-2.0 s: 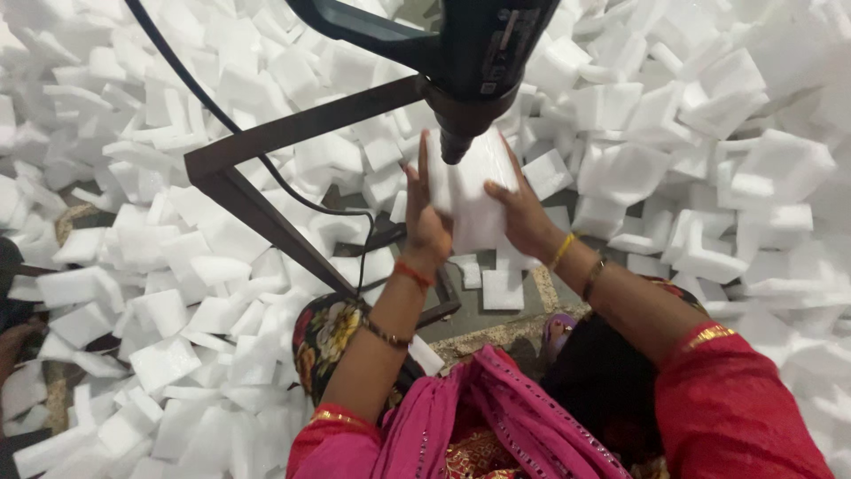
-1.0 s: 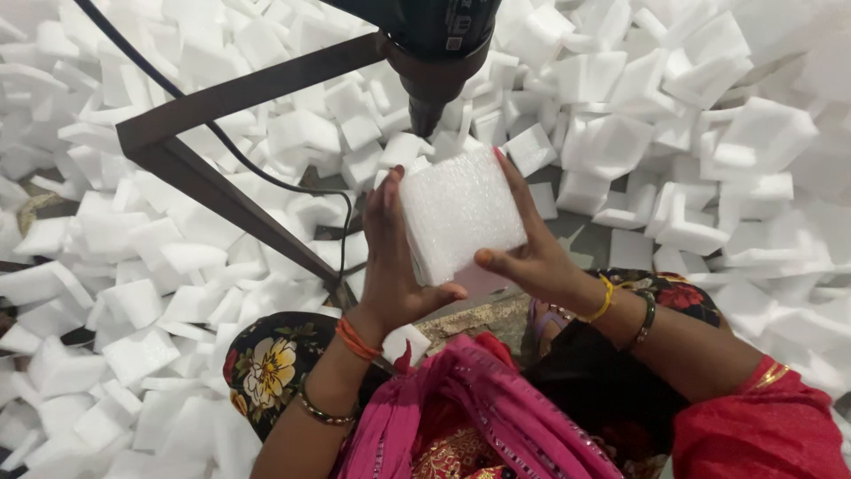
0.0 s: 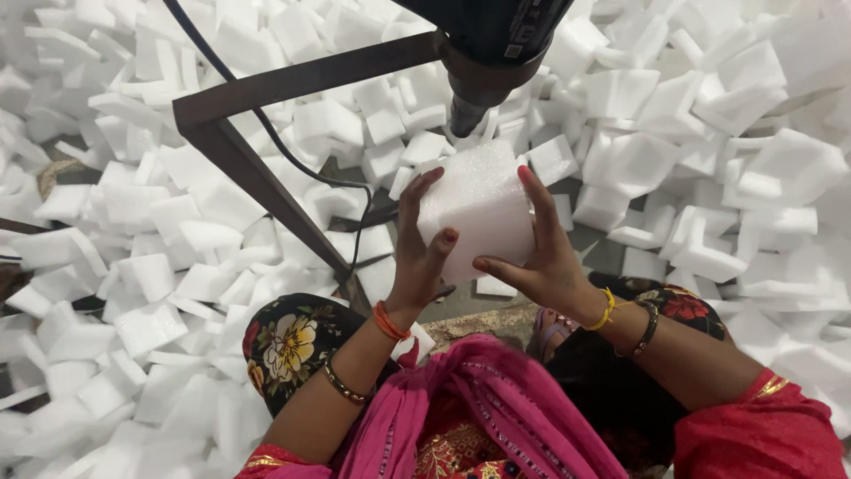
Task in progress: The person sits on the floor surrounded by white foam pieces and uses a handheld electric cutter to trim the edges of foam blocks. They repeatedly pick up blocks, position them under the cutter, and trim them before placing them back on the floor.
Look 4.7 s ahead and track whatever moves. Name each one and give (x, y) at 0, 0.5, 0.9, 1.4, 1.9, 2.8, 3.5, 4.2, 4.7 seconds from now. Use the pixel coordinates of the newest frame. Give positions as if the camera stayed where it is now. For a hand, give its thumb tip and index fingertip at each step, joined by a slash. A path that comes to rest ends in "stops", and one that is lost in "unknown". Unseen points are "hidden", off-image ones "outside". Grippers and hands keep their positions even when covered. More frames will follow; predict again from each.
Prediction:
white foam corner block: (475, 213) (484, 213) (479, 114) (491, 218) (528, 279) hidden hidden hidden hidden
flat white foam square: (496, 285) (496, 285) (496, 285) (496, 285) (496, 285) (496, 285) (458, 257) (369, 206) (452, 172)
L-shaped white foam piece: hidden hidden hidden hidden (412, 187) (412, 187) (412, 187) (406, 179) (466, 250)
left hand: (454, 233)/(436, 173) (414, 216)/(431, 158) (403, 94)/(443, 67) (448, 222)/(453, 177) (498, 274)/(501, 239) (487, 448)/(482, 386) (361, 268)/(363, 268) (365, 287)/(359, 255) (419, 232)/(412, 178)
right hand: (478, 268)/(522, 169) (484, 250)/(532, 163) (491, 114)/(520, 65) (493, 242)/(537, 172) (529, 306)/(559, 235) (528, 253)/(522, 241) (474, 267)/(483, 250) (406, 187)/(393, 169) (485, 241)/(476, 217)

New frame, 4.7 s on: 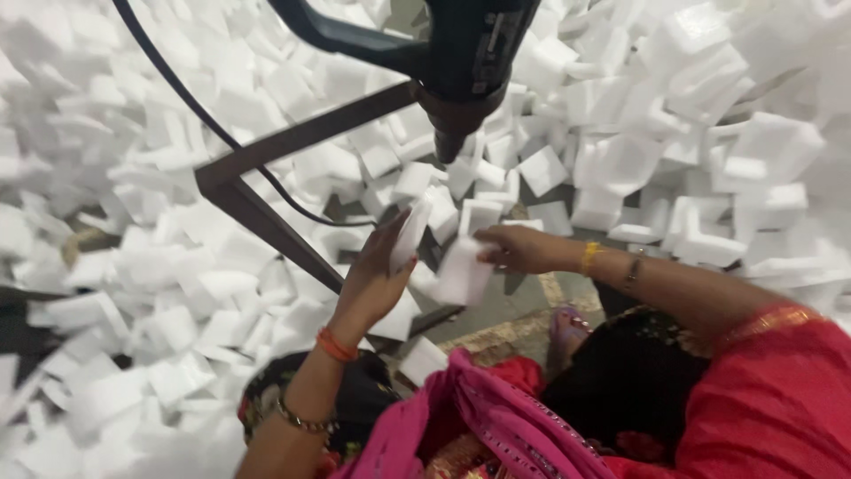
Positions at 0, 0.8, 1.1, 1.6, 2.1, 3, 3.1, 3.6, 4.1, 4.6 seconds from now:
flat white foam square: (410, 236) (786, 228) (695, 219) (622, 252) (542, 259) (465, 174) (474, 191) (528, 249) (528, 246) (565, 217)
L-shaped white foam piece: (464, 270) (553, 226) (529, 216) (487, 234) (484, 239) (487, 184) (494, 192) (510, 249) (508, 240) (501, 223)
left hand: (415, 260)/(404, 209) (515, 248)/(474, 201) (502, 289)/(471, 207) (460, 256)/(444, 215) (443, 242)/(423, 204) (409, 143)/(429, 110) (423, 171)/(427, 134) (511, 309)/(462, 222) (478, 245)/(454, 186) (444, 194)/(453, 168)
right hand: (481, 260)/(471, 238) (574, 205)/(595, 184) (559, 200)/(551, 180) (488, 276)/(522, 198) (482, 285)/(524, 198) (499, 158)/(505, 113) (500, 192)/(518, 130) (509, 300)/(540, 205) (509, 288)/(551, 189) (501, 256)/(529, 177)

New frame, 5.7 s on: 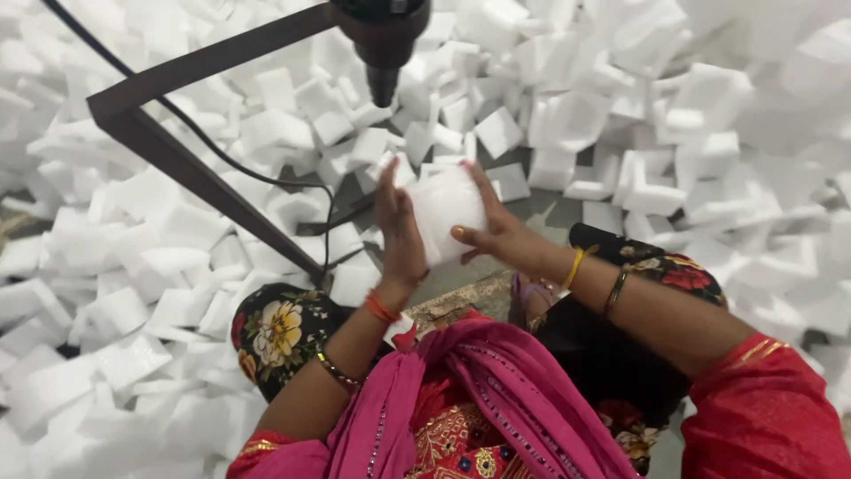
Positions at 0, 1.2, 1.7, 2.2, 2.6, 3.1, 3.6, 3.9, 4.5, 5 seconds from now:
L-shaped white foam piece: hidden (395, 160) (395, 160) (395, 160) (395, 160) (395, 160) (395, 160) (395, 160) (395, 160) (415, 201)
metal stand with heat gun: (114, 109) (166, 117) (155, 109) (155, 123) (107, 68) (161, 109) (176, 102) (123, 74) (129, 63) (116, 56)
left hand: (403, 192)/(390, 156) (198, 98)/(197, 114) (177, 90)/(182, 104) (177, 108)/(176, 129) (188, 97)/(202, 120) (199, 98)/(211, 130) (233, 101)/(239, 133) (207, 109)/(218, 131) (218, 118)/(227, 137) (223, 103)/(222, 115)
right hand: (453, 232)/(469, 163) (558, 194)/(540, 187) (614, 224)/(600, 223) (440, 332)/(461, 312) (441, 332)/(446, 317) (512, 325)/(488, 313) (444, 263)/(454, 262) (421, 280)/(430, 277) (417, 223)/(412, 221) (444, 224)/(425, 204)

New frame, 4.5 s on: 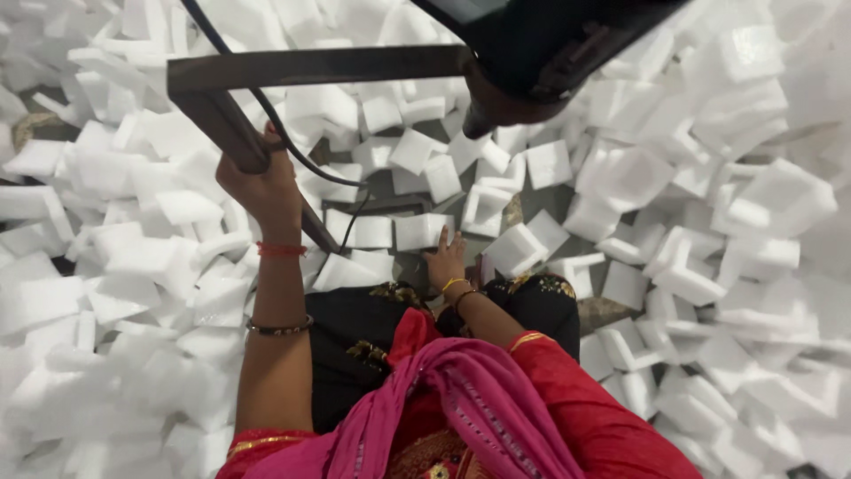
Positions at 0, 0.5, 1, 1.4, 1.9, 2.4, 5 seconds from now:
L-shaped white foam piece: (423, 232) (442, 241) (452, 268) (454, 314) (426, 313) (411, 318) (484, 312)
flat white foam square: hidden hidden hidden hidden (155, 367) (193, 351) hidden
metal stand with heat gun: (199, 93) (181, 86) (151, 187) stops
left hand: (271, 129)/(274, 150) (282, 113)/(276, 123) (183, 269)/(143, 265) (164, 397)/(115, 396) (195, 376)/(141, 369) (235, 352)/(181, 355) outside
right hand: (429, 259)/(424, 254) (456, 276)/(445, 250) (462, 300)/(456, 280) (461, 308)/(443, 301) (424, 312)/(417, 298) (411, 327)/(414, 288) (513, 342)/(497, 328)

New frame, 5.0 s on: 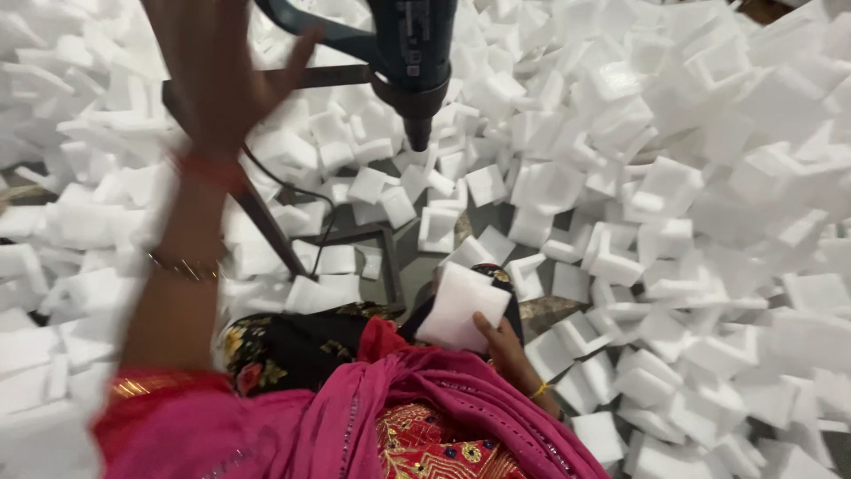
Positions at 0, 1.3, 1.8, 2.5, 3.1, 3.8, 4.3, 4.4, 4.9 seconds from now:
L-shaped white foam piece: (463, 307) (447, 302) (449, 305) (401, 177) (434, 309) (440, 327) (431, 307) (426, 292) (372, 128)
flat white foam square: hidden (403, 295) (411, 300) (368, 169) (396, 305) (405, 333) (398, 312) (393, 298) (342, 139)
left hand: (299, 43)/outside (401, 303)/(401, 258) (415, 312)/(405, 262) (329, 137)/(360, 116) (398, 324)/(386, 274) (415, 337)/(399, 293) (389, 303)/(387, 267) (368, 282)/(378, 252) (295, 115)/(341, 107)
right hand: (481, 315)/(470, 311) (434, 335)/(482, 271) (435, 339)/(487, 277) (410, 145)/(418, 123) (432, 342)/(466, 277) (443, 369)/(477, 303) (432, 346)/(471, 284) (425, 318)/(463, 264) (370, 125)/(393, 87)

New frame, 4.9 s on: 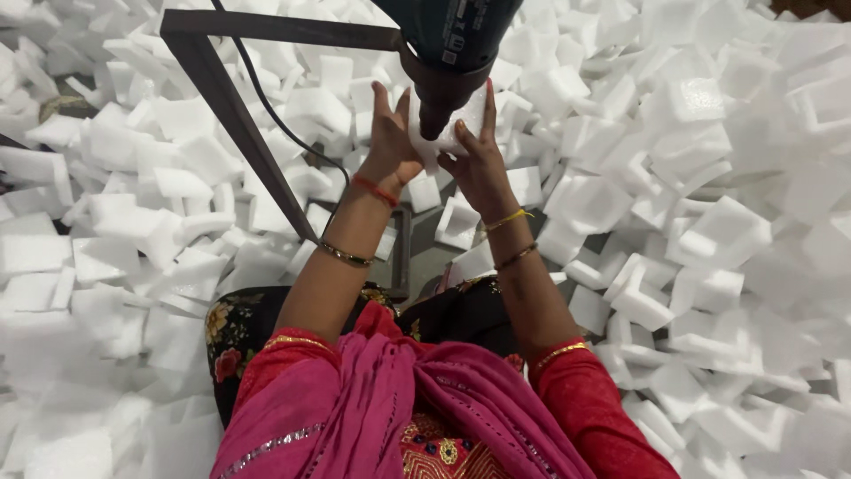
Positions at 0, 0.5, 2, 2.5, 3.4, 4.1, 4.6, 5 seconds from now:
L-shaped white foam piece: (452, 122) (455, 294) hidden hidden hidden hidden hidden hidden
flat white foam square: (416, 126) (417, 289) hidden hidden hidden hidden hidden hidden
L-shaped white foam piece: (423, 192) (423, 192) (423, 192) (412, 195) (413, 355) (354, 420) (395, 407) (395, 409)
flat white foam square: hidden hidden hidden hidden (250, 297) (352, 391) (375, 359) (381, 359)
left hand: (372, 87)/(421, 87) (409, 299)/(416, 255) (383, 362)/(386, 357) (238, 422)/(244, 414) (239, 294)/(223, 289) (346, 343)/(377, 357) (368, 353)/(371, 314) (383, 361)/(382, 323)
right hand: (456, 124)/(488, 82) (448, 329)/(505, 280) (519, 271)/(518, 252) (397, 218)/(409, 194) (466, 341)/(468, 324) (385, 415)/(370, 404) (424, 401)/(477, 349) (407, 414)/(470, 355)

